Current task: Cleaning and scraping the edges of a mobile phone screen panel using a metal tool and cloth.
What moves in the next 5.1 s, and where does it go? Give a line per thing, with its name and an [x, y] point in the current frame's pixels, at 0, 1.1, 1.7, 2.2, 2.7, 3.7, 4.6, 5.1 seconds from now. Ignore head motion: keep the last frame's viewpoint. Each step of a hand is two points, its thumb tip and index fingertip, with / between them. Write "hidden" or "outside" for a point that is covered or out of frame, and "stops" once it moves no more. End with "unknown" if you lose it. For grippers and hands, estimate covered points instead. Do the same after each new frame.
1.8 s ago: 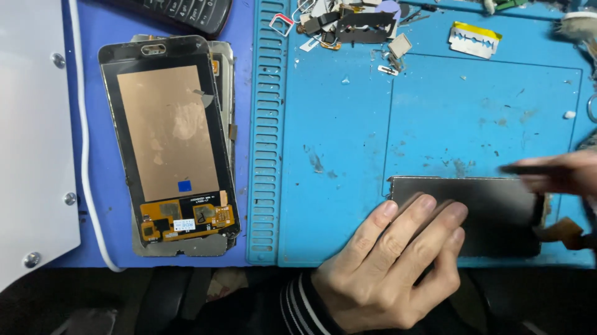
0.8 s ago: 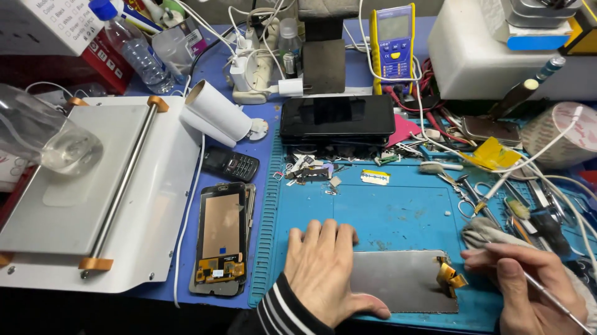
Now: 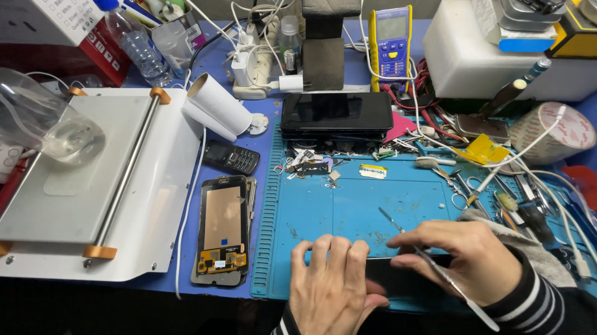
phone screen panel with silver back: [396, 279] [387, 303] [384, 296] [385, 296] [387, 299] stops
thin metal scraping tool: [438, 270] [500, 269] [486, 258] [477, 252] [491, 268] [473, 257] [464, 248] [469, 249]
left hand: [393, 297]/[365, 245] [389, 309]/[400, 296] [389, 301]/[398, 275] [392, 289]/[400, 274] [397, 288]/[401, 278] [396, 284]/[400, 280] [394, 285]/[396, 279] [397, 291]/[400, 282]
right hand: [399, 267]/[394, 248] [469, 263]/[454, 232] [440, 252]/[457, 243] [447, 257]/[466, 245] [459, 270]/[461, 270] [451, 258]/[462, 245] [437, 257]/[445, 239] [429, 261]/[445, 253]

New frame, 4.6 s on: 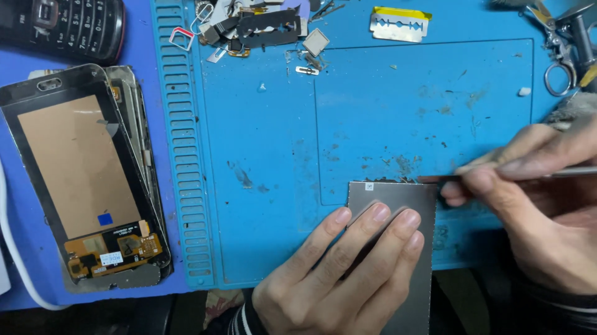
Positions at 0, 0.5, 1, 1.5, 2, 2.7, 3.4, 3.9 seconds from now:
phone screen panel with silver back: [388, 269] [393, 276] [387, 235] [394, 245] [393, 278] [382, 262] stops
thin metal scraping tool: [546, 173] [566, 182] [556, 160] [576, 150] outside [556, 162] [552, 166] [547, 170]
left hand: [403, 238]/[413, 237] [410, 253]/[422, 249] [404, 238]/[421, 236] [407, 253]/[430, 251] [402, 264]/[420, 242] [397, 239]/[409, 228] [396, 243]/[408, 231] [395, 247]/[406, 231]
right hand: [479, 179]/[511, 153] [470, 193]/[510, 185] [456, 174]/[487, 176] [473, 169]/[499, 165] [489, 173]/[542, 170] [474, 173]/[520, 162] [481, 165]/[524, 141] [467, 170]/[520, 154]

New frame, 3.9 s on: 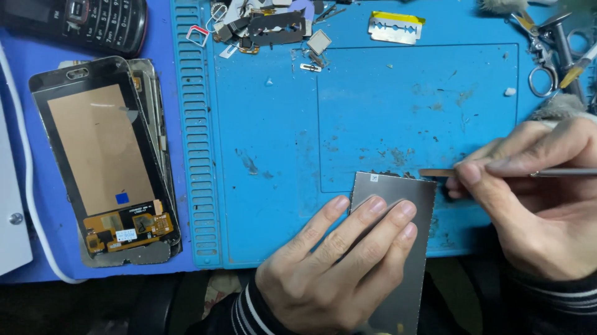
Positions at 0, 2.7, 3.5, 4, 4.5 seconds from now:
phone screen panel with silver back: [385, 259] hidden [393, 224] [392, 228] [394, 256]
thin metal scraping tool: [541, 173] [572, 166] [543, 172] [558, 173] [568, 188]
right hand: [467, 171]/[517, 157] [466, 165]/[503, 170] [449, 174]/[481, 181] [456, 174]/[490, 183] [461, 181]/[498, 184]

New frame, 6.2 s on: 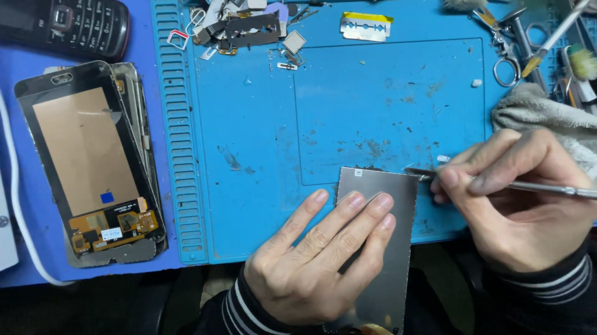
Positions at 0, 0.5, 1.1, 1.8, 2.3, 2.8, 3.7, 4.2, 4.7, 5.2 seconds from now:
phone screen panel with silver back: [371, 253] [370, 253] [369, 252] [341, 262] [338, 271] [342, 270] [342, 248] [343, 257] [346, 258] [347, 260]
thin metal scraping tool: [525, 186] [514, 196] [541, 179] [571, 198] [578, 212] [573, 207] [566, 198] [566, 198] [566, 198] [566, 146]
stained grey-white cloth: [550, 116] [550, 116] [550, 116] [550, 116] [550, 116] [550, 116] [559, 140] [547, 160] [539, 173] [532, 156]
left hand: [376, 237]/[386, 222] [374, 235]/[384, 223] [373, 232]/[385, 221] [340, 270]/[360, 237] [338, 267]/[356, 238] [341, 258]/[361, 233] [338, 245]/[358, 236] [338, 255]/[361, 238] [345, 262]/[361, 234] [346, 263]/[362, 235]
right hand: [447, 180]/[490, 183] [445, 185]/[489, 191] [501, 168]/[541, 159] [476, 190]/[508, 179] [482, 194]/[525, 181] outside [567, 147]/outside unknown

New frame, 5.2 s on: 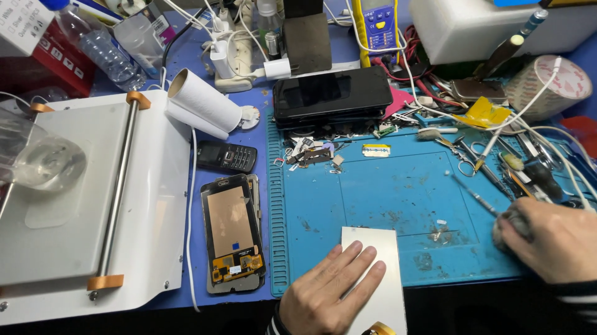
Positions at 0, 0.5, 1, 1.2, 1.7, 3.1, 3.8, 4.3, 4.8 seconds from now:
phone screen panel with silver back: [372, 284] [373, 289] [377, 290] [376, 292] [375, 295] [379, 288] [380, 292] [379, 295] [375, 294]
thin metal scraping tool: [490, 208] [521, 211] stops
stained grey-white cloth: [509, 231] outside [400, 210] [564, 316] [537, 334] [441, 244] outside outside outside
right hand: [502, 226]/[512, 223] [596, 287]/[585, 250] [417, 209]/[409, 203] [474, 271]/[462, 261] [540, 286]/[548, 279] [489, 258]/[435, 248] outside outside outside

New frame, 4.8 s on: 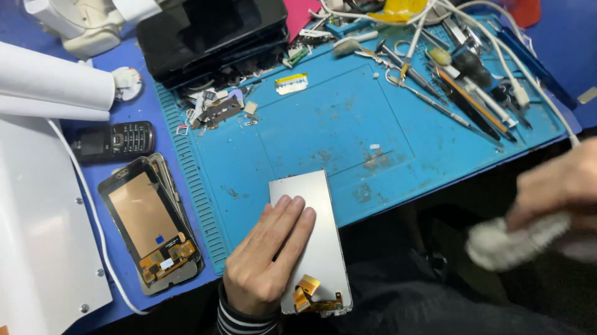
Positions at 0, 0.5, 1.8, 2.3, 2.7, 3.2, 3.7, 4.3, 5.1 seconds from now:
phone screen panel with silver back: [310, 242] [301, 236] [318, 160] [314, 159] [313, 168] [318, 172] [323, 180] [327, 176] [328, 174]
stained grey-white cloth: [513, 240] [480, 66] stops
left hand: [306, 232]/[310, 212] [305, 240]/[306, 220] [334, 194]/[285, 140] [320, 196]/[258, 132] [327, 199]/[261, 135] [326, 204]/[283, 140] [333, 214]/[293, 151] [327, 210]/[290, 155] [326, 204]/[284, 151]
right hand: [538, 243]/[522, 243] [492, 108]/[482, 81] [382, 157]/[374, 126] [383, 166]/[368, 137] [379, 166]/[369, 145] [371, 147]/[360, 137] [378, 146]/[366, 146] [384, 136]/[374, 147] [382, 130]/[374, 142]

